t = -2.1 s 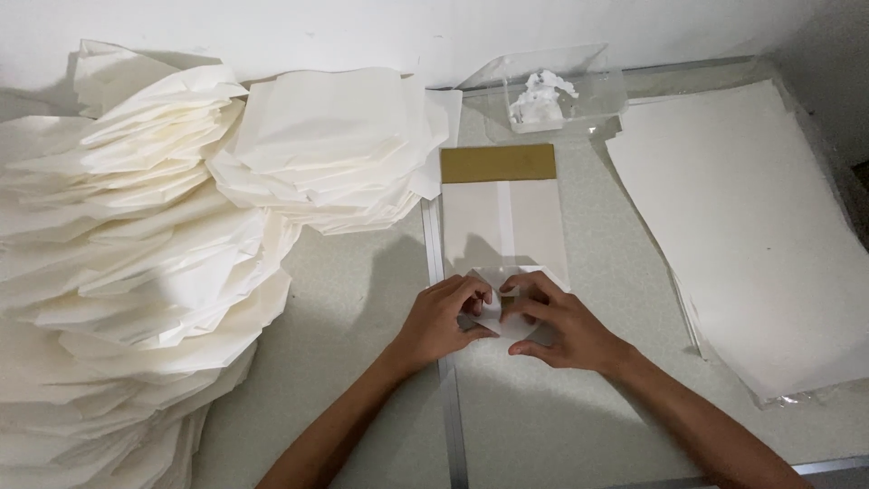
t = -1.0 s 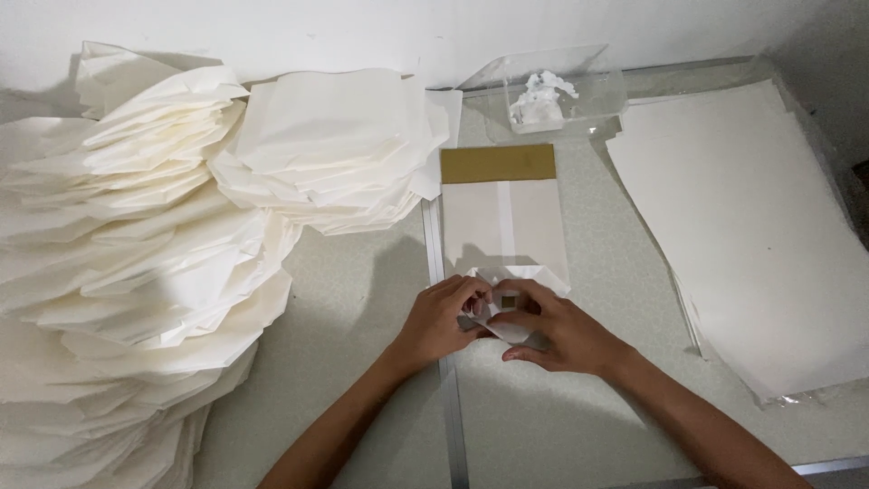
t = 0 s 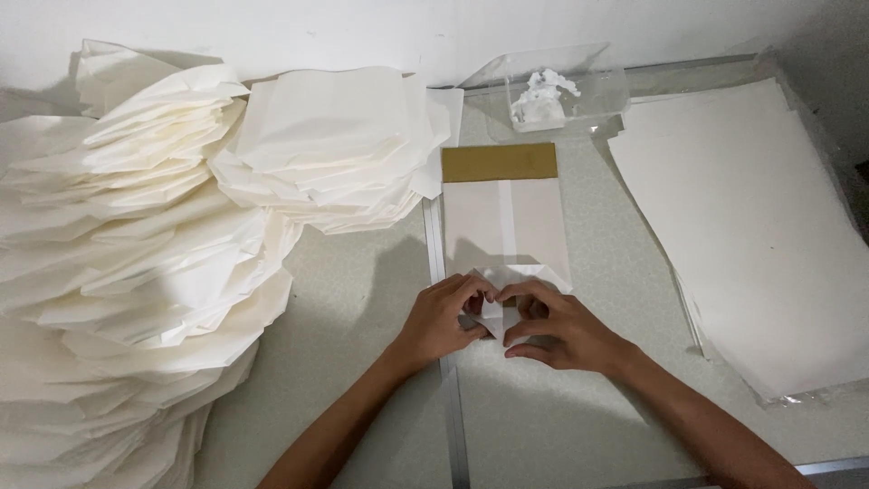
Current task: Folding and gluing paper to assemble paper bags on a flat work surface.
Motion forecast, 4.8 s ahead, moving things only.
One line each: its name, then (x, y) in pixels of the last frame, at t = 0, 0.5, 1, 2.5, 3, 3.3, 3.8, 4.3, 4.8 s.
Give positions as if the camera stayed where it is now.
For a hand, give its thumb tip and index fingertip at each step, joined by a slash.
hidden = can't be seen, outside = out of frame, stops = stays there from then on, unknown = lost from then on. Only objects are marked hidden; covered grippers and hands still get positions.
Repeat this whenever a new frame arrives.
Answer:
left hand: (487, 325)/(490, 299) (491, 326)/(494, 303) (499, 317)/(493, 297) (504, 337)/(494, 317) (502, 336)/(491, 318) (505, 336)/(492, 318) (493, 325)/(493, 315) (488, 319)/(496, 293) (484, 311)/(492, 286)
right hand: (506, 352)/(500, 344) (536, 242)/(530, 218) (529, 138)/(523, 126) (527, 344)/(511, 301) (524, 331)/(519, 325) (526, 327)/(530, 323) (529, 323)/(531, 318) (532, 321)/(519, 275) (533, 313)/(531, 277)

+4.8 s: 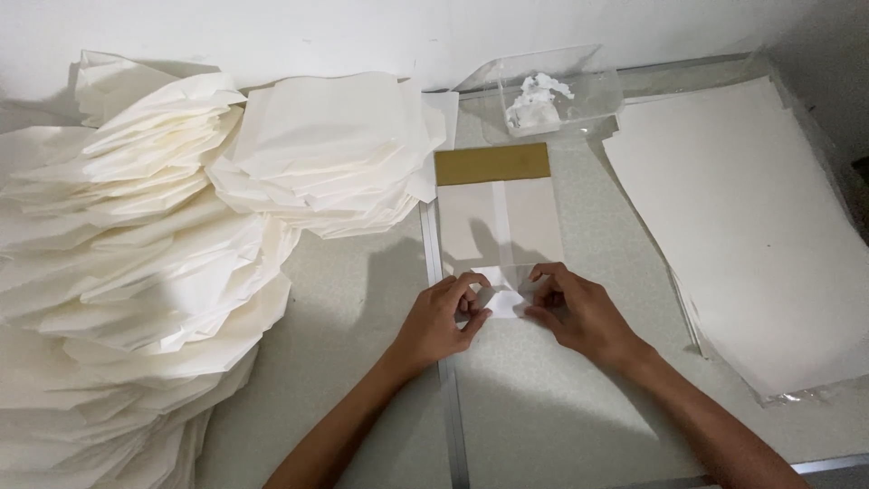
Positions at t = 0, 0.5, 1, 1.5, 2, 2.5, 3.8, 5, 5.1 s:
left hand: (482, 314)/(489, 289) (491, 303)/(490, 282) (490, 315)/(491, 279) (470, 304)/(489, 272) (491, 304)/(492, 270) (493, 289)/(491, 266) (488, 290)/(490, 268) (492, 290)/(496, 270) (495, 292)/(497, 268)
right hand: (530, 315)/(528, 280) (532, 303)/(539, 281) (534, 308)/(536, 278) (536, 305)/(534, 281) (516, 308)/(531, 278) (517, 292)/(532, 268) (534, 301)/(518, 284) (524, 296)/(514, 266) (518, 297)/(513, 259)

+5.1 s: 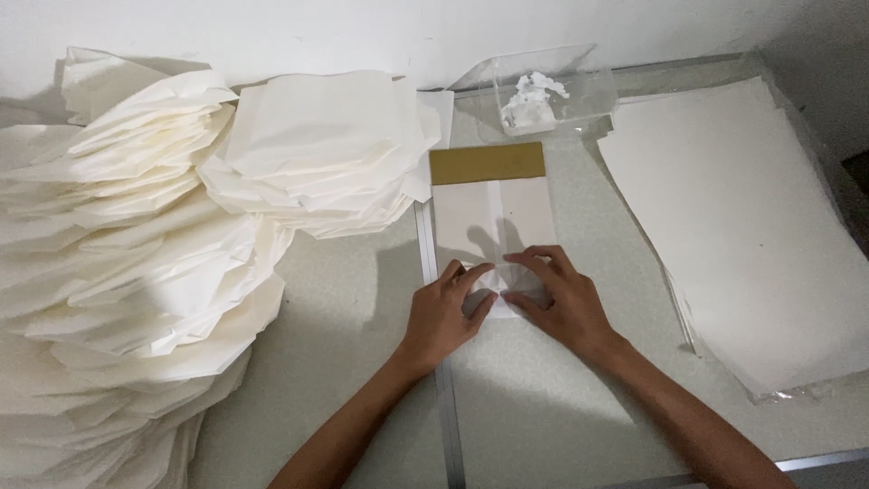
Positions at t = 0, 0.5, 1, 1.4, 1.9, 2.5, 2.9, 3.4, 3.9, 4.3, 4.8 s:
left hand: (490, 293)/(492, 269) (487, 300)/(486, 265) (488, 300)/(484, 264) (484, 307)/(485, 267) (487, 304)/(477, 266) (489, 297)/(486, 277) (494, 294)/(493, 289) (483, 314)/(483, 311) (490, 299)/(488, 261) (481, 290)/(484, 265) (493, 256)/(478, 222)
right hand: (513, 298)/(508, 260) (519, 312)/(518, 249) (513, 302)/(511, 251) (529, 307)/(520, 252) (520, 297)/(523, 243) (512, 296)/(516, 250) (512, 302)/(504, 257) (522, 295)/(509, 260) (512, 302)/(496, 264) (517, 281)/(508, 238) (507, 276)/(502, 230)

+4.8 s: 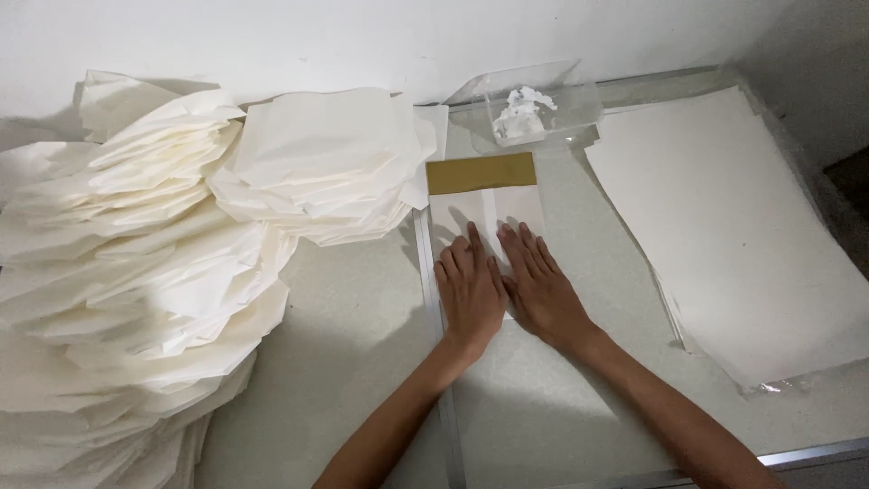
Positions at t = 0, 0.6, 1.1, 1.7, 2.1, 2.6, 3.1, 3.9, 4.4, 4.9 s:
white paper bag: (489, 250) (490, 249) (482, 256) (488, 251) (489, 252) (493, 255) (492, 254) (486, 255) (493, 261) (537, 292)
yellow cardboard template: (481, 173) (481, 173) (481, 173) (481, 173) (481, 173) (481, 173) (481, 173) (475, 174) (479, 176) (455, 265)
left hand: (488, 258)/(474, 226) (491, 256)/(471, 217) (432, 265)/(425, 225) (486, 299)/(496, 264) (495, 313)/(495, 266) (496, 327)/(495, 267) (496, 327)/(496, 267) (499, 322)/(458, 244) (496, 317)/(461, 236) (438, 270)/(433, 237)
right hand: (503, 277)/(496, 232) (498, 252)/(508, 207) (499, 252)/(510, 209) (494, 254)/(518, 208) (497, 253)/(523, 209) (520, 175)/(519, 137) (507, 153)/(508, 144) (527, 248)/(549, 195) (540, 270)/(584, 188) (573, 253)/(593, 183)

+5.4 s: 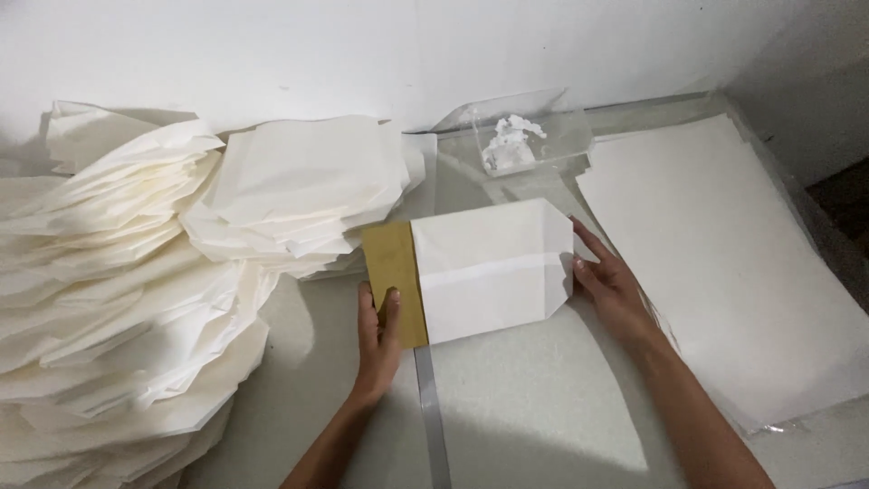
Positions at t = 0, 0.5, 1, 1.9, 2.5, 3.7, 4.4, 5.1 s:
white paper bag: (493, 269) (503, 283) (605, 253) (501, 270) (494, 271) (481, 277) stops
yellow cardboard template: (395, 284) (403, 299) (447, 284) (557, 306) stops
left hand: (400, 292)/(381, 269) (418, 292)/(424, 301) (408, 294)/(406, 282) (466, 331)/(465, 303) (438, 314)/(447, 313) (480, 346)/(480, 352) (490, 349)/(484, 355) (488, 345)/(482, 344)
right hand: (577, 260)/(572, 222) (588, 252)/(599, 215) (691, 226)/(731, 191) (498, 333)/(480, 313) (524, 335)/(535, 289) (485, 351)/(498, 338) (491, 351)/(513, 332) (487, 349)/(511, 322)

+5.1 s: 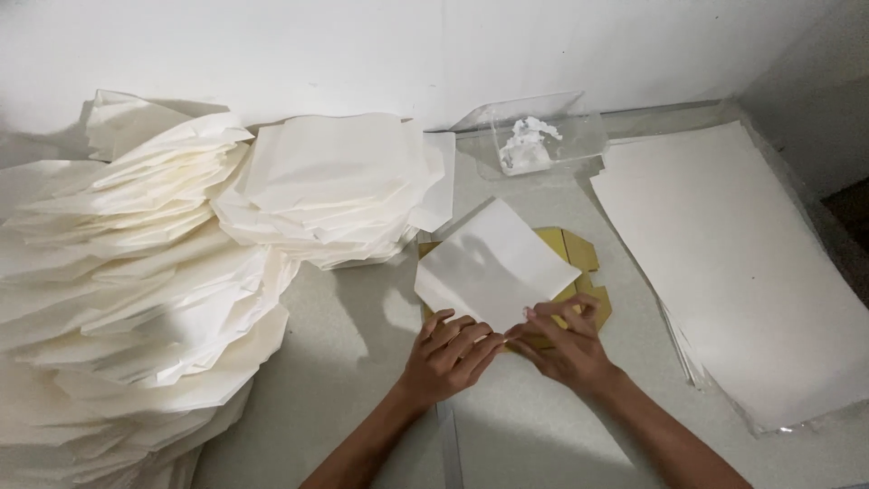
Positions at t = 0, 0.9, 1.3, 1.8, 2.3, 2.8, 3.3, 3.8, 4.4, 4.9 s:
white paper bag: (496, 268) (476, 275) (467, 270) (485, 269) (491, 268) (506, 265) (503, 267) (513, 271) (491, 268) (485, 272)
left hand: (502, 336)/(497, 334) (465, 330)/(471, 335) (470, 325)/(475, 327) (490, 339)/(495, 344) (493, 342)/(495, 345) (490, 337)/(492, 339) (489, 337)/(488, 339) (491, 341)/(489, 341) (485, 336)/(484, 339) (471, 326)/(474, 327)
right hand: (500, 342)/(527, 314) (562, 278)/(587, 247) (582, 273)/(603, 236) (506, 336)/(500, 323) (507, 339)/(497, 333) (528, 329)/(515, 324) (503, 343)/(498, 338) (510, 335)/(502, 330) (525, 325)/(512, 319) (523, 335)/(522, 308)

